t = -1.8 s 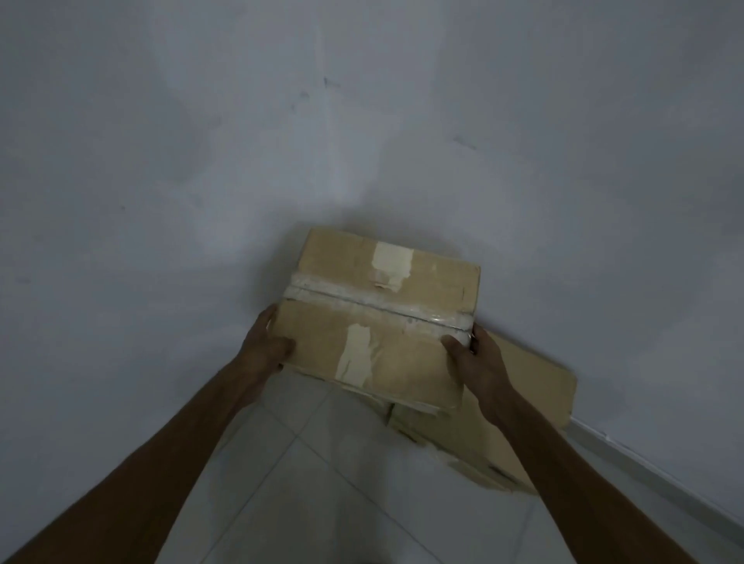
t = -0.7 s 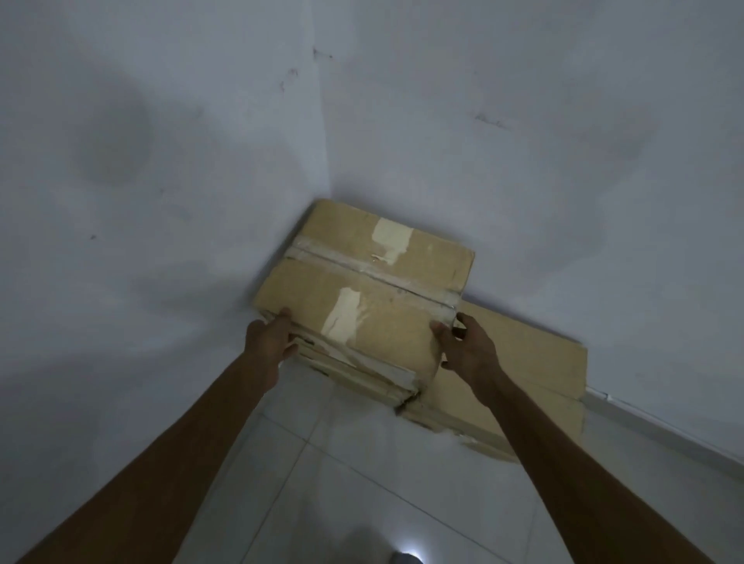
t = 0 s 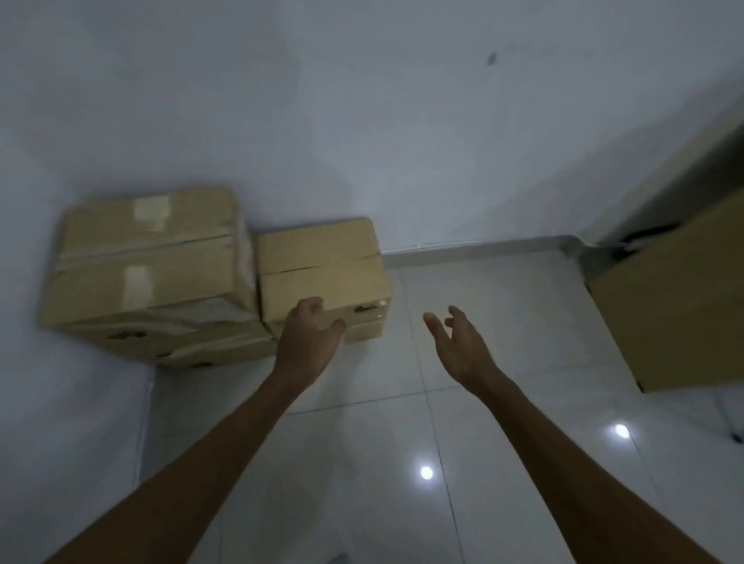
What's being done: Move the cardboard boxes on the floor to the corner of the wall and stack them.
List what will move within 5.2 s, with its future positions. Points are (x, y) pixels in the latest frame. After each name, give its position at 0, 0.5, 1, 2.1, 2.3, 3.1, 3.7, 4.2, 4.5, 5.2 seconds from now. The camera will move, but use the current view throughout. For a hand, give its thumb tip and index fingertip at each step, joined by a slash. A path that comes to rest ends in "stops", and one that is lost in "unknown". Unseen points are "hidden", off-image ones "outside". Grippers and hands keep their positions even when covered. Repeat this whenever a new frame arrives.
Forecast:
left hand: (346, 319)/(322, 303) outside/(707, 420) outside outside outside outside outside outside outside outside
right hand: (428, 312)/(452, 305) outside outside outside outside outside outside outside outside outside

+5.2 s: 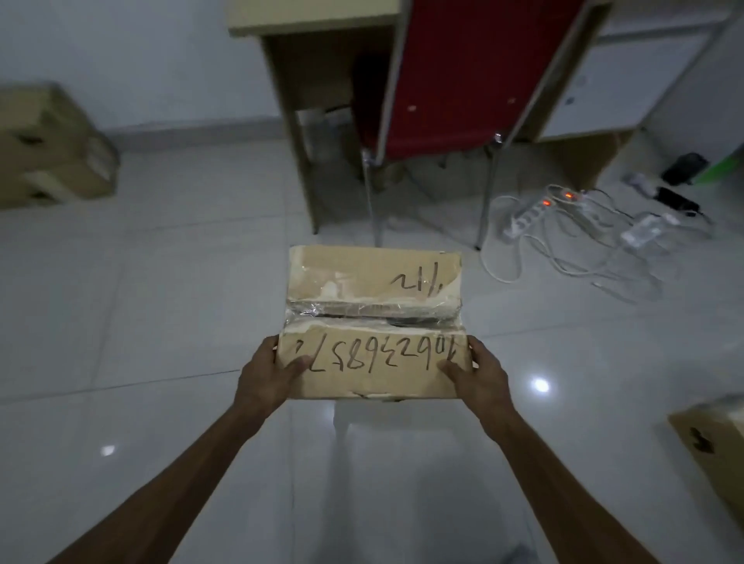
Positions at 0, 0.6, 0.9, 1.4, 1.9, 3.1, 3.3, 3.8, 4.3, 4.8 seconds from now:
cardboard box with handwritten numbers: (374, 322) (1, 279) outside outside outside outside outside outside outside hidden
left hand: (310, 353)/(291, 340) outside outside outside outside outside outside outside outside (39, 86)/(70, 77)
right hand: (441, 358)/(449, 339) (100, 279)/(111, 262) (20, 193)/(30, 182) outside outside outside outside outside outside (38, 93)/(110, 114)

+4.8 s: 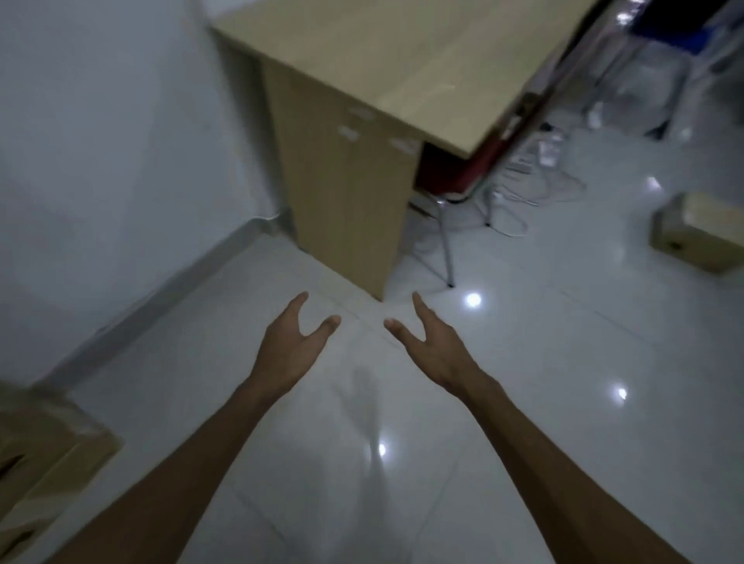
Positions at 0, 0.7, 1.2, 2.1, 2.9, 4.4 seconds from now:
plain cardboard box with clear tape: (701, 230) (701, 230) (701, 230) (701, 230) (706, 234) outside
left hand: (338, 313)/(305, 287) outside outside outside (712, 210)/(692, 212) outside
right hand: (389, 315)/(418, 289) outside outside outside outside outside

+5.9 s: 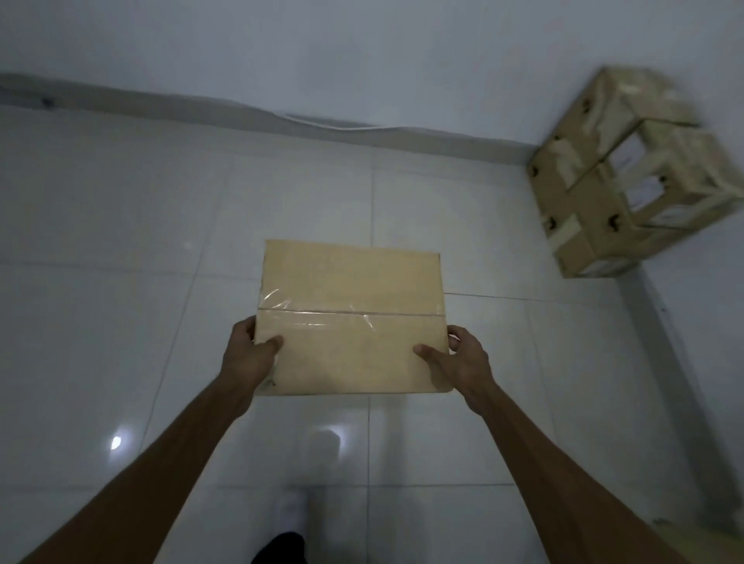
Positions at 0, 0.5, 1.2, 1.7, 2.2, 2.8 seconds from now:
plain cardboard box with clear tape: (352, 316) (519, 174) (729, 22) (724, 15) (716, 35) (711, 37)
left hand: (277, 336)/(269, 320) (455, 162)/(441, 153) (660, 7)/(653, 8) outside (661, 18)/(666, 18) (660, 19)/(644, 32)
right hand: (413, 345)/(439, 328) (564, 219)/(583, 217) outside outside (733, 56)/outside (723, 58)/(732, 73)

